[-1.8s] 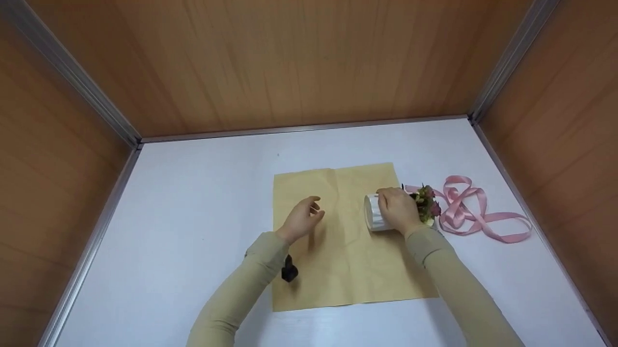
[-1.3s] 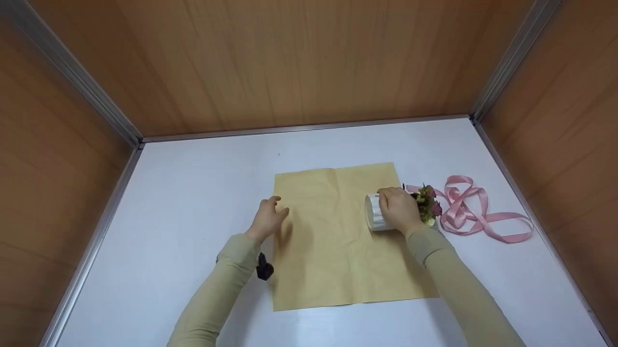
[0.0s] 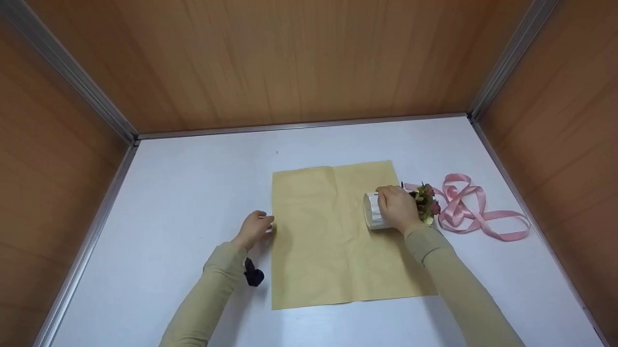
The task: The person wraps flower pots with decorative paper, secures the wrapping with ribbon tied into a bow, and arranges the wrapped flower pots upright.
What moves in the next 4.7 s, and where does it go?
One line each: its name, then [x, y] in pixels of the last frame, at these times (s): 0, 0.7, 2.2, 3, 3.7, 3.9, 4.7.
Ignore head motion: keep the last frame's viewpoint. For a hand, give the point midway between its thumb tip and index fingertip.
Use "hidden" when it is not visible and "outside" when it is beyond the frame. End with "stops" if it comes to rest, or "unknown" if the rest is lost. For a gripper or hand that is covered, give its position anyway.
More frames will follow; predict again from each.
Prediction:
green and yellow wrapping paper: [343, 232] [343, 231] [346, 228] [363, 227] [372, 223] [374, 222] [384, 225]
left hand: [266, 217] [271, 226] [292, 202] [336, 184] [359, 173] [362, 174] [375, 187]
right hand: [373, 192] [373, 191] [373, 192] [372, 191] [374, 185] [380, 179] [398, 156]

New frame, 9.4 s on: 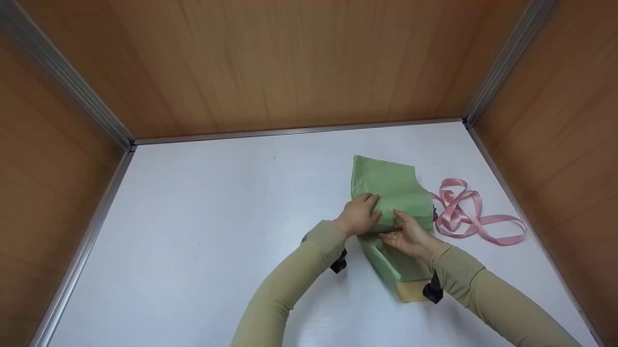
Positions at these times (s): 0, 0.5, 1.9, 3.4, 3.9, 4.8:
white pot with artificial flowers: [435, 214] [432, 209] [364, 181] [354, 178] stops
green and yellow wrapping paper: [394, 222] [394, 220] [354, 214] stops
left hand: [375, 203] [374, 208] [344, 229] [332, 227] [310, 212] [294, 225]
right hand: [392, 221] [390, 220] [358, 217] unknown

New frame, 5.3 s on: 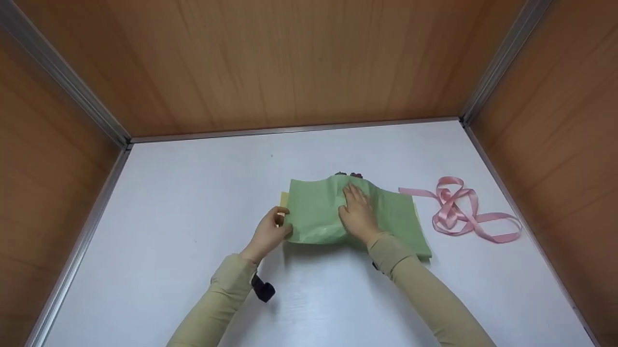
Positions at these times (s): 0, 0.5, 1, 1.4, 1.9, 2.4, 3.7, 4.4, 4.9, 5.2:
green and yellow wrapping paper: [352, 213] [353, 213] [352, 213] [353, 214] [355, 214] [360, 213] [367, 212] stops
left hand: [286, 220] [291, 216] [292, 217] [293, 218] [301, 216] [317, 207] [337, 203] [350, 203] [360, 214] [362, 221]

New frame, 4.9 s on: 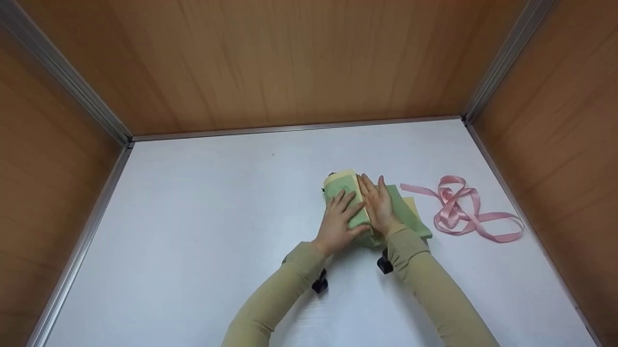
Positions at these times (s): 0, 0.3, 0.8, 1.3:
right hand: [366, 175] [368, 176] [394, 169] [417, 190]

